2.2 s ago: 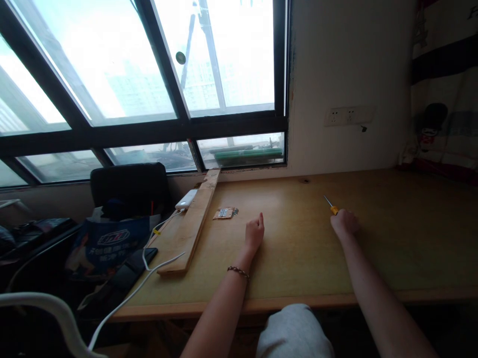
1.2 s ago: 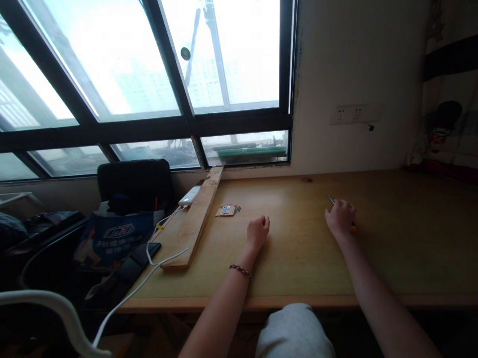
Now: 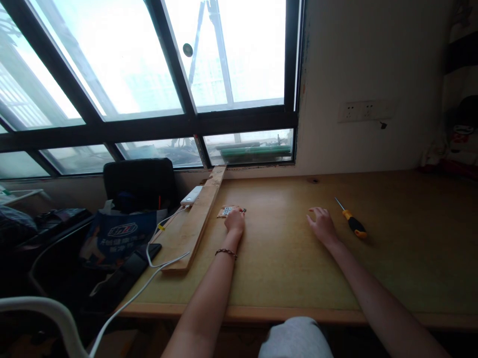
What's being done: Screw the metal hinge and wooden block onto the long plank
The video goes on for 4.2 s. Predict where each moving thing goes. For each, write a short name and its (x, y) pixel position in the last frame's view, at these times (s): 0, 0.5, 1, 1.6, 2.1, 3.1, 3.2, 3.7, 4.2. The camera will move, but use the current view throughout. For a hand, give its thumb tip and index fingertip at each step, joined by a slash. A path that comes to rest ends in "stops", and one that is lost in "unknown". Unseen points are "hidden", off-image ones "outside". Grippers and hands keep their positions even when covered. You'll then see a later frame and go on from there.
small metal screw: hidden (244, 211) (265, 209) (290, 223) (322, 217) (327, 215) stops
small metal screw: hidden hidden hidden hidden hidden (242, 211) (243, 212) (245, 212) (251, 213)
left hand: (243, 212)/(243, 212) (244, 213)/(242, 215) (265, 210)/(266, 215) (291, 226)/(291, 223) (240, 211)/(236, 212) (241, 213)/(239, 214) (241, 213)/(239, 214) (243, 214)/(242, 217) (250, 217)/(250, 219)
right hand: (309, 215)/(308, 211) (309, 215)/(308, 211) (298, 216)/(298, 215) (293, 221)/(291, 219) (322, 217)/(323, 216) (328, 216)/(329, 214) (329, 216)/(331, 214) (334, 215)/(334, 213) (330, 215)/(331, 213)

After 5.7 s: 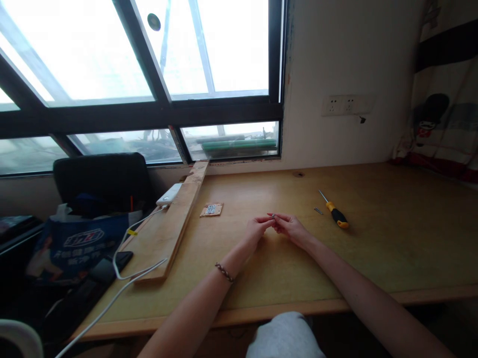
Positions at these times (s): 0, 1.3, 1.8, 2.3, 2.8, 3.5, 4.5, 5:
long wooden plank: (176, 218) (176, 218) (176, 218) (176, 218) (176, 218) (176, 218) (174, 217) (194, 205)
small metal screw: (272, 218) (310, 209) (313, 208) hidden hidden (325, 212) stops
left hand: (278, 220)/(279, 222) (269, 216)/(268, 214) (269, 217)/(268, 216) (269, 217)/(268, 216) (267, 217)/(266, 219) (265, 215)/(265, 223) unknown
right hand: (275, 217)/(268, 215) (314, 210)/(312, 210) (314, 210)/(315, 211) (318, 209)/(318, 211) (318, 209)/(318, 210) (298, 208)/(297, 211) (170, 243)/(183, 228) (197, 225)/(202, 224)

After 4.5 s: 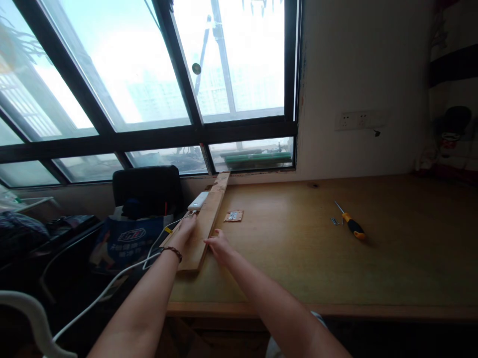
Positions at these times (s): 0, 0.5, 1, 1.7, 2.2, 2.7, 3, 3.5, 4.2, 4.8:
long wooden plank: (207, 219) (222, 210) (271, 212) (289, 217) (291, 219) (286, 218) stops
small wooden block: (234, 216) (234, 216) (234, 216) (234, 216) (234, 216) (237, 215) (238, 214) (250, 211) (261, 209) (258, 210)
metal hinge: (234, 215) (234, 215) (234, 215) (234, 215) (234, 215) (235, 215) (236, 215) (249, 211) (265, 215) (264, 216)
right hand: (204, 240)/(213, 229) (226, 226)/(229, 226) (281, 226)/(278, 224) (301, 233)/(296, 233) (302, 225)/(303, 229) (303, 212)/(300, 215) (303, 212)/(301, 216) (305, 211)/(302, 216) (266, 214)/(271, 209) (268, 213)/(273, 207)

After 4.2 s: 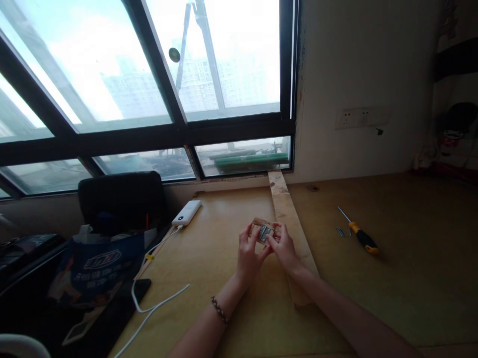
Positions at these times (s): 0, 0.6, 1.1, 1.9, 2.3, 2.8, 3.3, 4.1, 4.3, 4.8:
small wooden block: (261, 229) (257, 230) (256, 230) (256, 215) (260, 212) stops
metal hinge: (265, 234) (264, 236) (267, 234) (293, 215) (281, 207) (276, 210) stops
left hand: (267, 245)/(260, 228) (261, 237)/(265, 241) (261, 239)/(260, 245) (262, 217)/(260, 220) (268, 212)/(266, 216) (272, 215)/(270, 217) (273, 215)/(271, 217) (275, 217)/(273, 214) stops
right hand: (266, 234)/(272, 225) (268, 232)/(274, 223) (268, 231)/(271, 226) (294, 214)/(295, 216) (280, 206)/(284, 200) (276, 211)/(277, 206) (276, 210)/(280, 207) (275, 211)/(276, 209) stops

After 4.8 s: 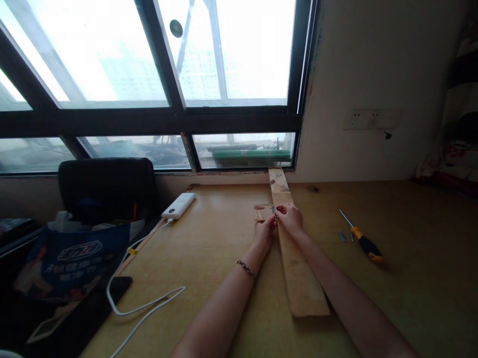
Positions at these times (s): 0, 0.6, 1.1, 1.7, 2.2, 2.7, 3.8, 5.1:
small metal screw: (352, 237) hidden hidden hidden (277, 207) stops
right hand: (278, 211)/(277, 209) (331, 216)/(327, 214) (357, 233)/(355, 232) (340, 227)/(343, 229) (279, 205)/(281, 205) (275, 206)/(275, 205) stops

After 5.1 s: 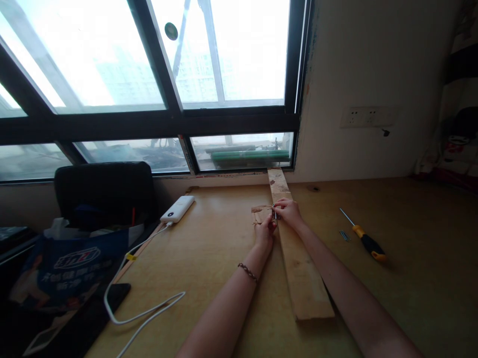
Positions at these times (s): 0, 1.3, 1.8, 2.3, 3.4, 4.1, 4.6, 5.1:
small metal screw: (344, 236) (344, 236) (344, 236) (344, 236) (317, 215) (279, 210) stops
right hand: (275, 207)/(273, 207) (274, 209)/(272, 208) (297, 207)/(297, 202) (352, 228)/(350, 230) (320, 215)/(316, 214) (280, 208)/(280, 207) (278, 208)/(277, 205) (279, 207)/(276, 207)

